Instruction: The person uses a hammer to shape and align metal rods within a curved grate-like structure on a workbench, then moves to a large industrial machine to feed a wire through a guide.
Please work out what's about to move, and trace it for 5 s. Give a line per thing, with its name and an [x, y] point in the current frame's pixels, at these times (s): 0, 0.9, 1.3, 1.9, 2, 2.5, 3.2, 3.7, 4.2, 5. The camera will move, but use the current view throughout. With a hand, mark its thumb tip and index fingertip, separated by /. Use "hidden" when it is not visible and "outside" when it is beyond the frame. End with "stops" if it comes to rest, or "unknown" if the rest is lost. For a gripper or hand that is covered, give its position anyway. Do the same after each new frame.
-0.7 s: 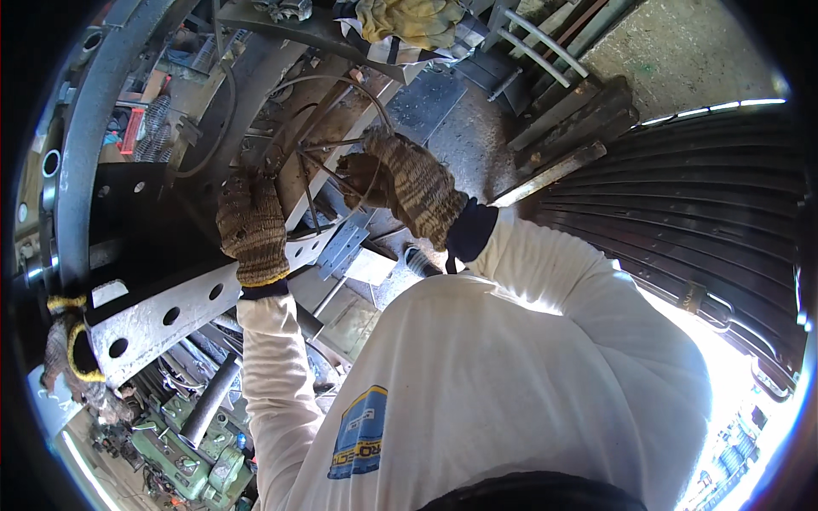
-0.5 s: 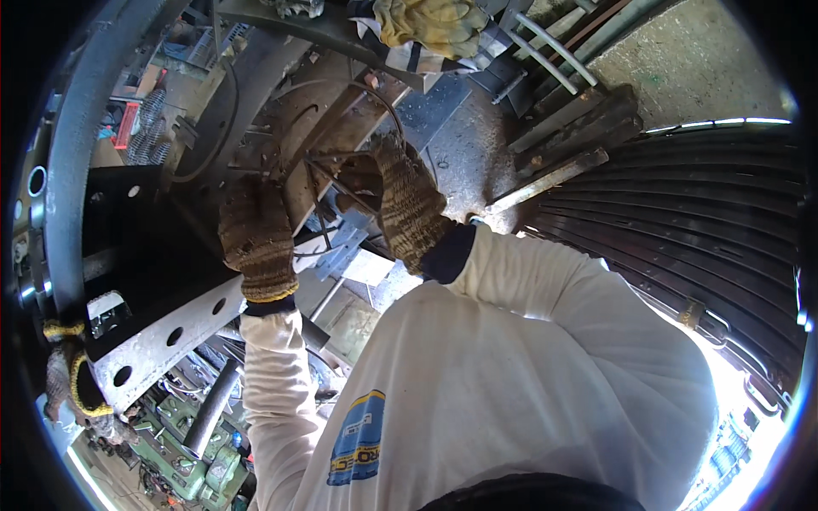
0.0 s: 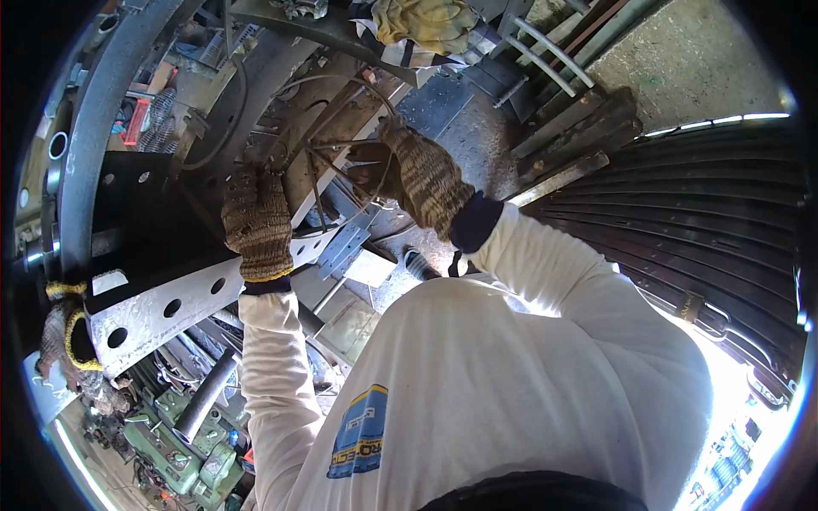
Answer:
curved metal rod: [389, 110] [426, 132] [415, 251] [441, 261] [435, 266] [463, 232] [454, 216] [454, 213] [454, 212] [447, 213]
curved metal rod with hooked end: [286, 125] [255, 150] [389, 212] [390, 215] [396, 215] [458, 238] [446, 227] [446, 226] [443, 234] [434, 228]
left hand: [273, 180]/[265, 166] [271, 219]/[258, 187] [399, 296]/[389, 259] [381, 280]/[376, 259] [390, 272]/[382, 252] [442, 267]/[432, 248] [410, 281]/[405, 274] [416, 284]/[411, 277] [415, 294]/[410, 288] [396, 282]/[396, 271]
right hand: [386, 125]/[369, 136] [419, 205]/[389, 187] [423, 220]/[410, 200] [473, 288]/[470, 251] [463, 273]/[454, 230] [424, 148]/[416, 160] [407, 131]/[403, 148] [409, 117]/[402, 136] [409, 122]/[400, 138] [415, 100]/[375, 139]

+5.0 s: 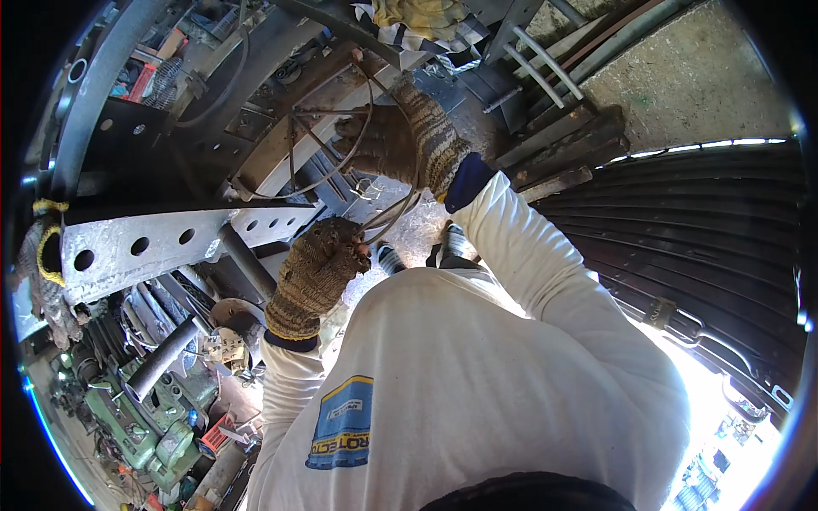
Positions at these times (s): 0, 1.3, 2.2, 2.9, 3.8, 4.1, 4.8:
curved metal rod: [414, 189] [381, 130] [377, 132] [359, 174] [320, 169] [319, 167] hidden
curved metal rod with hooked end: [400, 202] [359, 195] [355, 149] [341, 192] [330, 188] [332, 185] hidden
metal locking pliers: hidden hidden hidden hidden [260, 390] [237, 362] [246, 344]
left hand: [356, 250]/[357, 240] [329, 220]/[343, 222] [312, 208]/[322, 209] [335, 243]/[334, 235] [228, 389]/[218, 389] [249, 368]/[243, 368] [259, 320]/[226, 322]
right hand: [399, 81]/[357, 114] [399, 83]/[356, 106] [377, 150]/[349, 139] [377, 158]/[353, 140] [383, 133]/[354, 127] [381, 131]/[357, 131] [373, 152]/[359, 159]

